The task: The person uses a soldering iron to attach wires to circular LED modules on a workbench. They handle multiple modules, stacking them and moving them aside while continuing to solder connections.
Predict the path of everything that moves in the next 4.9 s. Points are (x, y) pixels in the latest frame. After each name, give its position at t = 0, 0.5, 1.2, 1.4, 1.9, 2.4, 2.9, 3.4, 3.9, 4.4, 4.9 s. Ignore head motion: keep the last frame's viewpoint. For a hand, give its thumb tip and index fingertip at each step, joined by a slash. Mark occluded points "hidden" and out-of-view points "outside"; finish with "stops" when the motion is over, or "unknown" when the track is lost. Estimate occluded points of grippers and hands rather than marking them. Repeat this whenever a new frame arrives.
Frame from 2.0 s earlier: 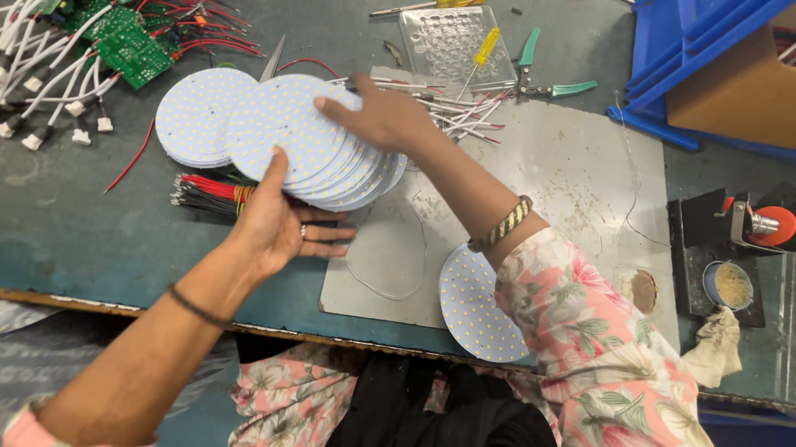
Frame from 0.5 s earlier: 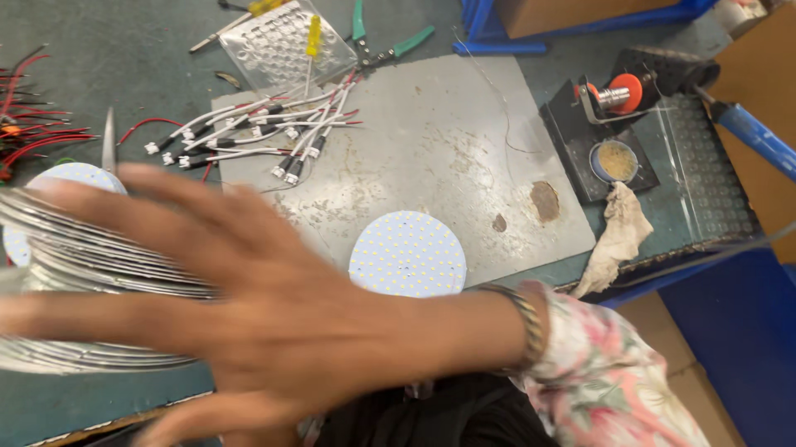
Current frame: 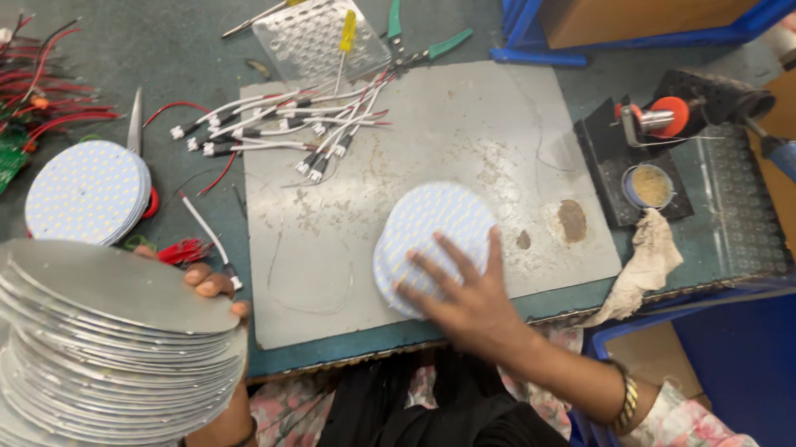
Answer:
tall stack of round LED boards: (118, 341) (183, 350) (434, 231) (443, 225) (448, 229) (437, 236) (446, 269) (426, 236) (430, 226) (430, 228) (425, 231)
medium stack of round LED boards: (438, 246) (491, 132) (507, 129) stops
left hand: (136, 313)/(148, 261) (207, 333)/(235, 264) (436, 290)/(366, 180) (433, 289)/(378, 181) (433, 299)/(377, 182) (439, 306)/(366, 199) (444, 318)/(369, 207) (427, 302)/(354, 199) (438, 281)/(440, 200) (430, 290)/(407, 189) (417, 284)/(426, 205)
right hand: (431, 304)/(404, 286) (462, 192)/(450, 158) (435, 288)/(512, 185) (443, 283)/(528, 182) (467, 288)/(538, 173) (475, 285)/(510, 163) (467, 297)/(499, 172) (453, 281)/(467, 168) (457, 278)/(470, 153) (448, 281)/(470, 168) (442, 277)/(473, 187)

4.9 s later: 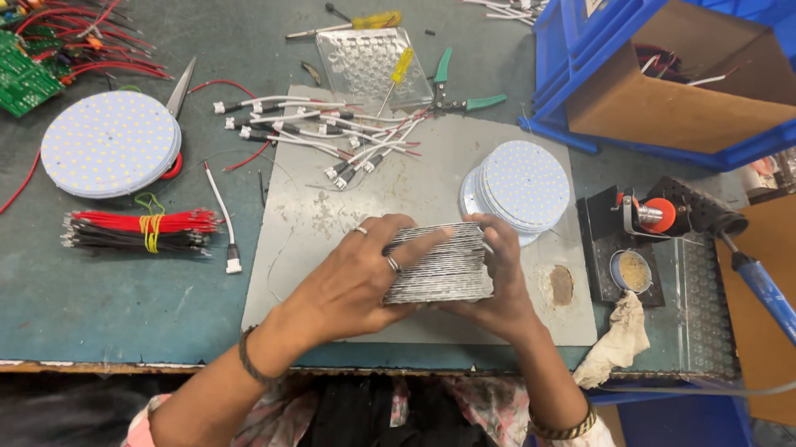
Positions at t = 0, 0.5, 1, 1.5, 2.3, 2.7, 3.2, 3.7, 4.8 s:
tall stack of round LED boards: (435, 263) (436, 245) (428, 233) (428, 231) (427, 241) (427, 240) (426, 238) (424, 240) (421, 245)
left hand: (416, 311)/(447, 239) (427, 295)/(456, 231) (438, 268)/(438, 219) (438, 264)/(441, 215) (435, 264)/(438, 217) (434, 263)/(438, 219) (433, 260)/(437, 218) (426, 251)/(432, 213) (421, 252)/(430, 216)
right hand: (435, 312)/(490, 234) (456, 289)/(467, 272) (452, 275)/(451, 261) (457, 278)/(458, 262) (462, 283)/(465, 268) (463, 282)/(448, 259) (466, 286)/(449, 256) (464, 284)/(447, 257) (459, 291)/(443, 251)

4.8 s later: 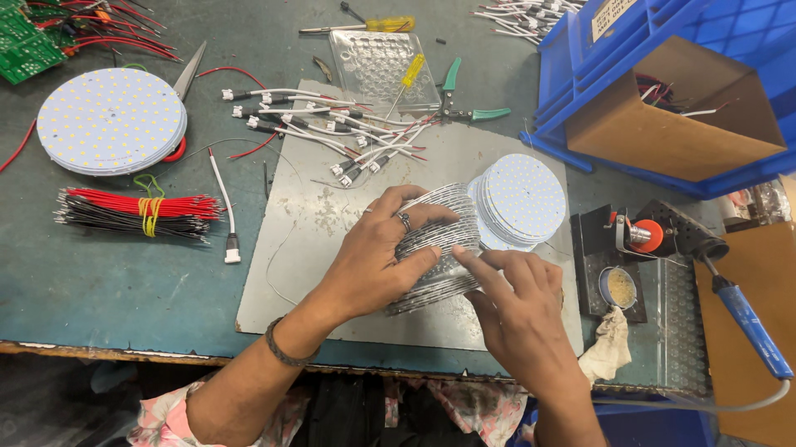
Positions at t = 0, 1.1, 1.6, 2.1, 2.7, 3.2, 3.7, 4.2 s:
left hand: (437, 252)/(448, 218) (429, 249)/(447, 215) (429, 250)/(444, 215) (430, 253)/(445, 216) (424, 244)/(440, 213) stops
right hand: (469, 295)/(459, 254) (464, 294)/(454, 248) (465, 295)/(453, 252) (466, 299)/(462, 243) (466, 302)/(454, 251) (470, 307)/(456, 240) (470, 307)/(452, 242) (469, 307)/(461, 229)

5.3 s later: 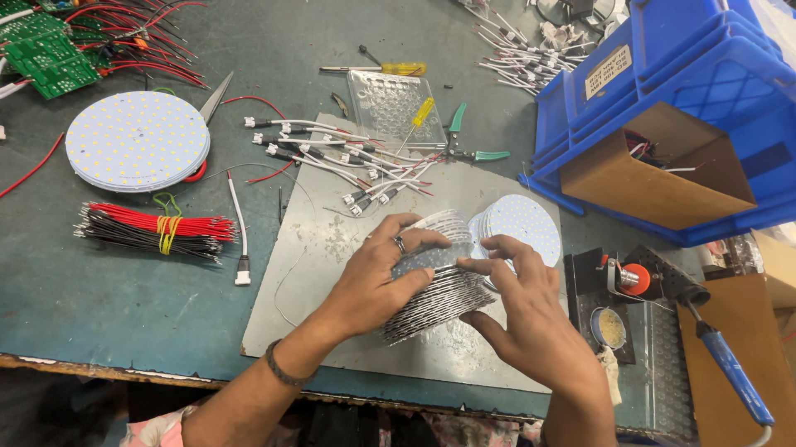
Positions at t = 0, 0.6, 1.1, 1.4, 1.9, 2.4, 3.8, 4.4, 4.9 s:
left hand: (427, 274)/(441, 243) (426, 270)/(442, 236) (423, 262)/(440, 235) (419, 258)/(438, 233) (420, 265)/(440, 238) (421, 263)/(438, 232) (427, 236)/(440, 223) stops
right hand: (465, 321)/(464, 259) (464, 321)/(462, 241) (464, 320)/(459, 245) (463, 323)/(462, 257) (471, 328)/(466, 235) (469, 329)/(462, 240) (470, 330)/(458, 244) (470, 327)/(465, 253) (473, 326)/(462, 235)

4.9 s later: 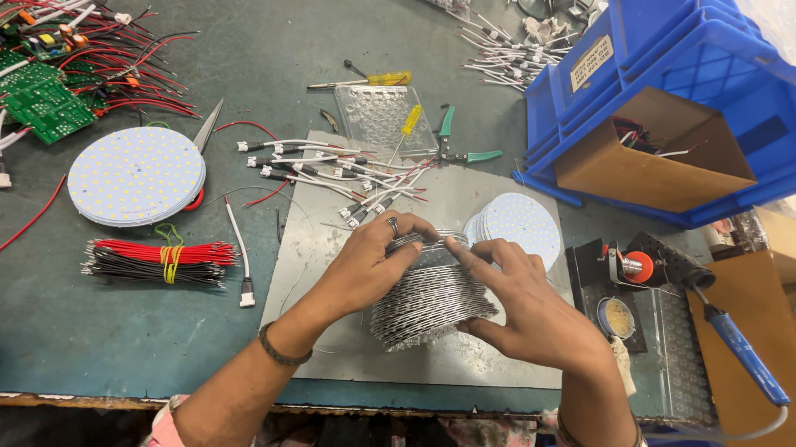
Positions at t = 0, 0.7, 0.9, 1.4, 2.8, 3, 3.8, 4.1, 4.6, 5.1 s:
tall stack of round LED boards: (432, 291) (430, 289) (430, 291) (429, 291) (428, 291) (430, 290) (416, 332) (421, 282) (393, 145) (248, 36)
thin stack of round LED boards: hidden hidden hidden hidden hidden hidden (410, 240) (383, 179) outside (54, 88)
left hand: (419, 248)/(431, 233) (415, 246)/(429, 236) (415, 249)/(431, 236) (418, 253)/(432, 233) (414, 243)/(430, 225) (415, 243)/(429, 223) (400, 234)/(394, 214) (353, 192)/(335, 168) outside outside
right hand: (468, 331)/(449, 241) (462, 332)/(451, 253) (463, 331)/(456, 257) (463, 331)/(451, 237) (461, 330)/(452, 229) (462, 329)/(453, 229) (439, 364)/(432, 286) (444, 318)/(455, 245) (402, 149)/(392, 132) (242, 12)/(265, 35)

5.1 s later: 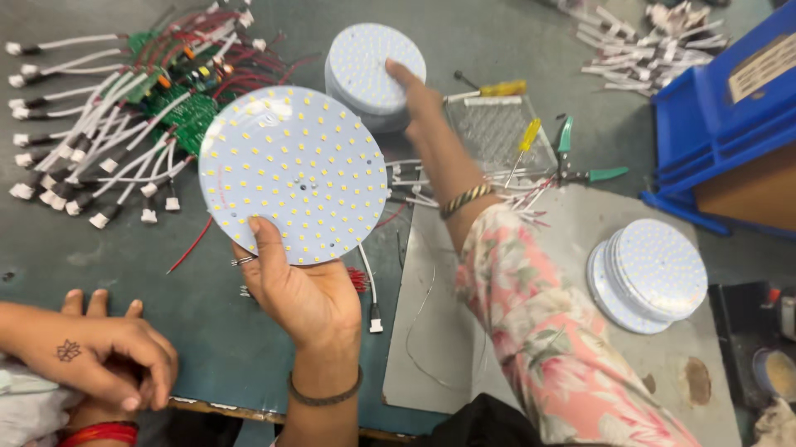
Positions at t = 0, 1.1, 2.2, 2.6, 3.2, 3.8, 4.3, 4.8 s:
tall stack of round LED boards: (376, 77) (363, 102) stops
short stack of round LED boards: hidden (284, 222) (661, 394) (639, 378) (630, 364) stops
thin stack of round LED boards: (295, 175) (221, 201) (655, 364) (627, 353) (623, 348) (623, 337) stops
left hand: (254, 225)/(240, 192) (176, 223)/(189, 206) (634, 407)/(646, 384) (634, 405)/(611, 329) (617, 381)/(630, 337) (632, 349)/(634, 336) (627, 347)/(628, 335) (623, 344)/(627, 333)
right hand: (389, 63)/(399, 78) (286, 172)/(294, 157) (653, 397)/(682, 343) (624, 389)/(656, 340) (643, 381)/(665, 370) (633, 371)/(654, 364) (647, 378)/(650, 354) (650, 382)/(662, 367)

